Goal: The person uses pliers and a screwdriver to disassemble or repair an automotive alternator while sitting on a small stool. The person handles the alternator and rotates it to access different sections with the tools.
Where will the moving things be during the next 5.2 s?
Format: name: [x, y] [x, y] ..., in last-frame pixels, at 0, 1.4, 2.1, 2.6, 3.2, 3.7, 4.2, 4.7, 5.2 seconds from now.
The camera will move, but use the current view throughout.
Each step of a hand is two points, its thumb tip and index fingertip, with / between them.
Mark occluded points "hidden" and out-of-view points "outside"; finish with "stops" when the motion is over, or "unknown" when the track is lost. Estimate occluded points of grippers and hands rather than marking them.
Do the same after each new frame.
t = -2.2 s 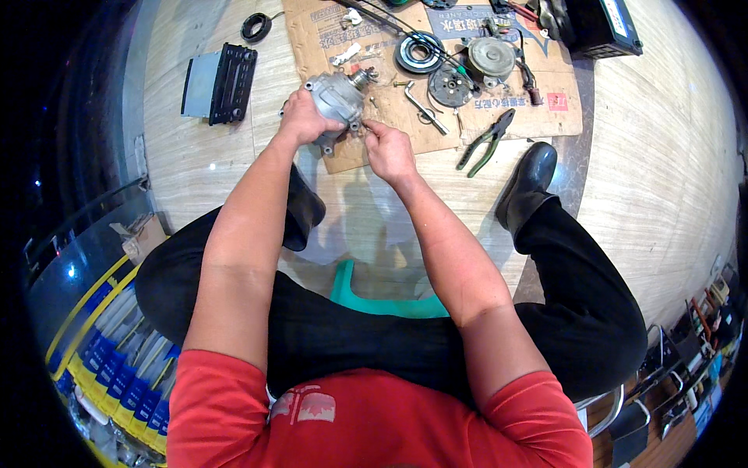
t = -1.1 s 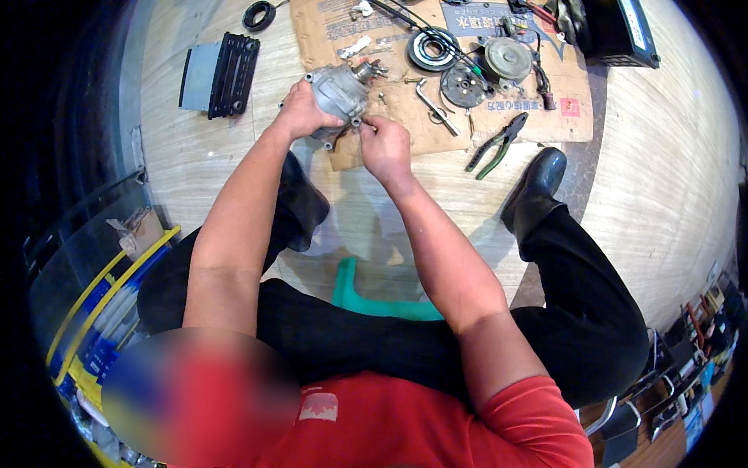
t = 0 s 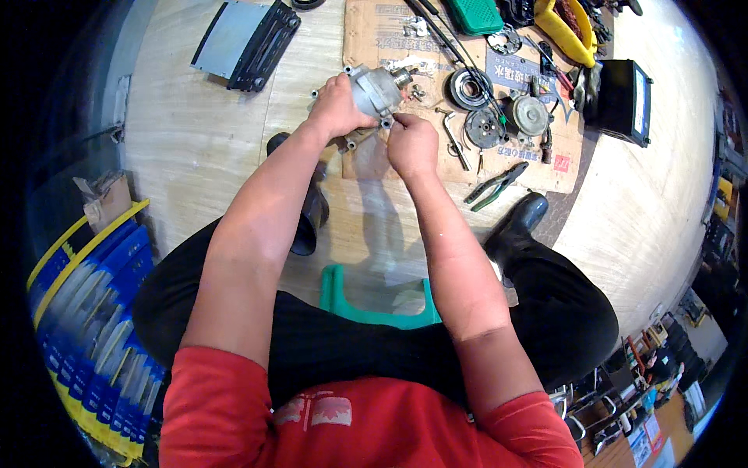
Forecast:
green-and-black-handled pliers: [500, 183] [500, 183] [491, 176] [474, 189] stops
small green-handled screwdriver: hidden [373, 89] outside [321, 62] [327, 81] [338, 93] [335, 98] stops
left hand: [372, 123]/[345, 82] [380, 102]/[375, 98] [358, 17]/[352, 13] [336, 68]/[341, 67] [341, 86]/[348, 81] [354, 98]/[360, 94] [352, 102]/[359, 95] [349, 106]/[354, 99] [355, 104]/[361, 99]
right hand: [395, 123]/[394, 117] [448, 103]/[450, 112] [487, 163]/[478, 172] [464, 185]/[466, 193] [464, 185]/[472, 196] stops

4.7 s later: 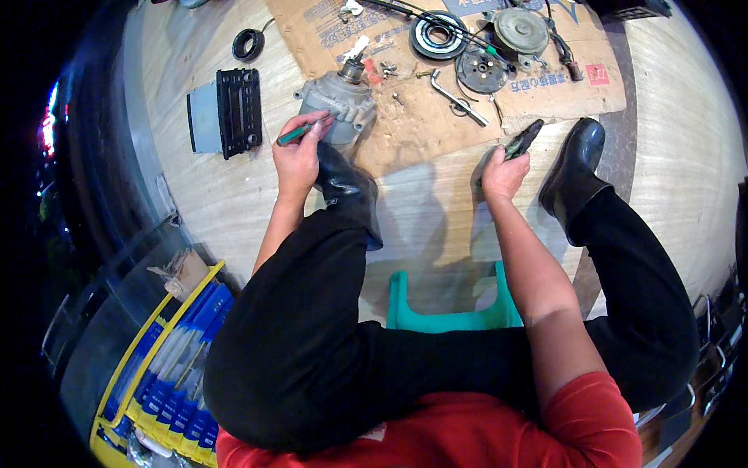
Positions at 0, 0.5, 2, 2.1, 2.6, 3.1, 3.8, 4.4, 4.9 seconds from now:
green-and-black-handled pliers: [518, 146] [517, 146] [317, 157] [307, 166] [306, 163] [315, 154] [287, 172] [321, 152] [315, 155]
small green-handled screwdriver: [299, 132] [301, 129] [318, 125] stops
left hand: [317, 125]/[320, 116] [319, 122]/[324, 113] [331, 121]/[333, 113] stops
right hand: [499, 147]/[526, 152] [499, 146]/[524, 151] [353, 197]/[341, 149] [350, 199]/[335, 151] [349, 191]/[329, 148] [361, 189]/[342, 145] [333, 195]/[309, 150] [348, 189]/[334, 137] [340, 197]/[331, 129]

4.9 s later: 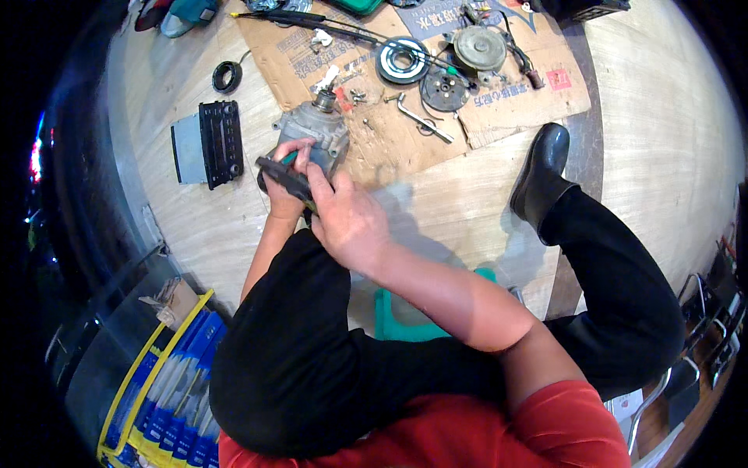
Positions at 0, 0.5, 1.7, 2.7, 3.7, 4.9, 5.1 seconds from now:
green-and-black-handled pliers: [292, 184] [291, 184] [289, 184] [292, 178] [278, 198] [283, 188] [270, 196]
right hand: [318, 221]/[305, 159] [321, 221]/[314, 163] [314, 217]/[317, 176] [316, 218]/[323, 186] [309, 227]/[315, 189] [303, 225]/[314, 191] [301, 227]/[310, 189]

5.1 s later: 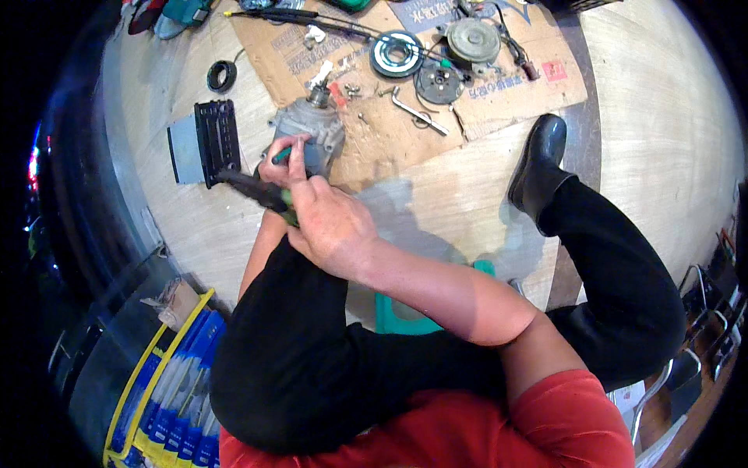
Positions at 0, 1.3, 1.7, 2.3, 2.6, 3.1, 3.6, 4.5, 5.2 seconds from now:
green-and-black-handled pliers: [269, 195] [283, 185] [281, 190] [308, 213] [347, 195] [292, 183] [276, 178] [291, 177] [290, 174]
small green-handled screwdriver: [284, 153] [286, 155] [284, 157] [284, 160] [294, 152] [295, 140] stops
right hand: [300, 225]/[308, 187] [306, 224]/[314, 175] [304, 225]/[313, 187] [308, 262]/[309, 209] [334, 249]/[341, 195] [336, 216]/[333, 177] [325, 205]/[327, 177] [329, 210]/[333, 181] [330, 206]/[334, 177]

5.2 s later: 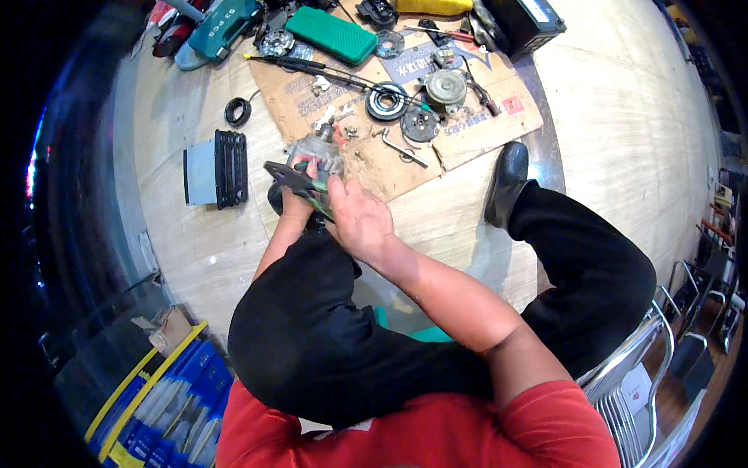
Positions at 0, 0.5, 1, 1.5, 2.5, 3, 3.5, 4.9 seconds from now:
green-and-black-handled pliers: [305, 187] [302, 190] [316, 187] [311, 186] [323, 179] [429, 202] stops
small green-handled screwdriver: [302, 166] [300, 168] [304, 165] [302, 166] [300, 169] [298, 171] [294, 179] [289, 183]
left hand: [313, 161]/[313, 165] [312, 160]/[313, 163] [314, 159]/[314, 163] [313, 160]/[312, 165] [311, 163]/[311, 166] [305, 168]/[305, 163] [301, 173]/[304, 170] [297, 176]/[301, 171]
right hand: [336, 217]/[341, 190] [342, 219]/[343, 191] [338, 220]/[341, 193] [339, 219]/[342, 188] [337, 219]/[353, 190] [418, 220]/[439, 211] stops

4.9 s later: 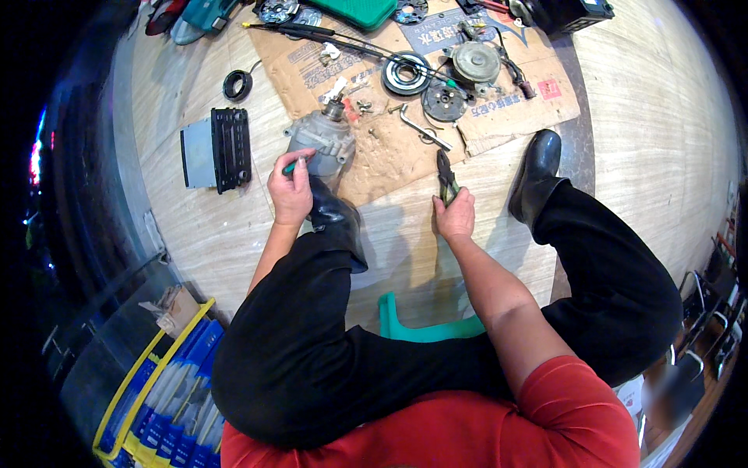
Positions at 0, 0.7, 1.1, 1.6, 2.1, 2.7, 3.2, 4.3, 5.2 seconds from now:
green-and-black-handled pliers: [448, 184] [334, 192] [314, 180] [323, 175] [319, 175] [294, 188] [303, 176] [301, 180] [309, 183]
small green-handled screwdriver: [292, 166] [301, 148] [305, 144] [311, 143] [311, 142] [310, 141] [313, 143] [306, 146] [310, 150]
left hand: [300, 158]/[305, 152] [315, 142]/[317, 141] [321, 139]/[320, 141] stops
right hand: [437, 200]/[459, 193] [340, 229]/[358, 189] [338, 221]/[344, 191] [343, 218]/[351, 178] [347, 211]/[354, 181] [336, 228]/[338, 188] [337, 217]/[343, 183] stops

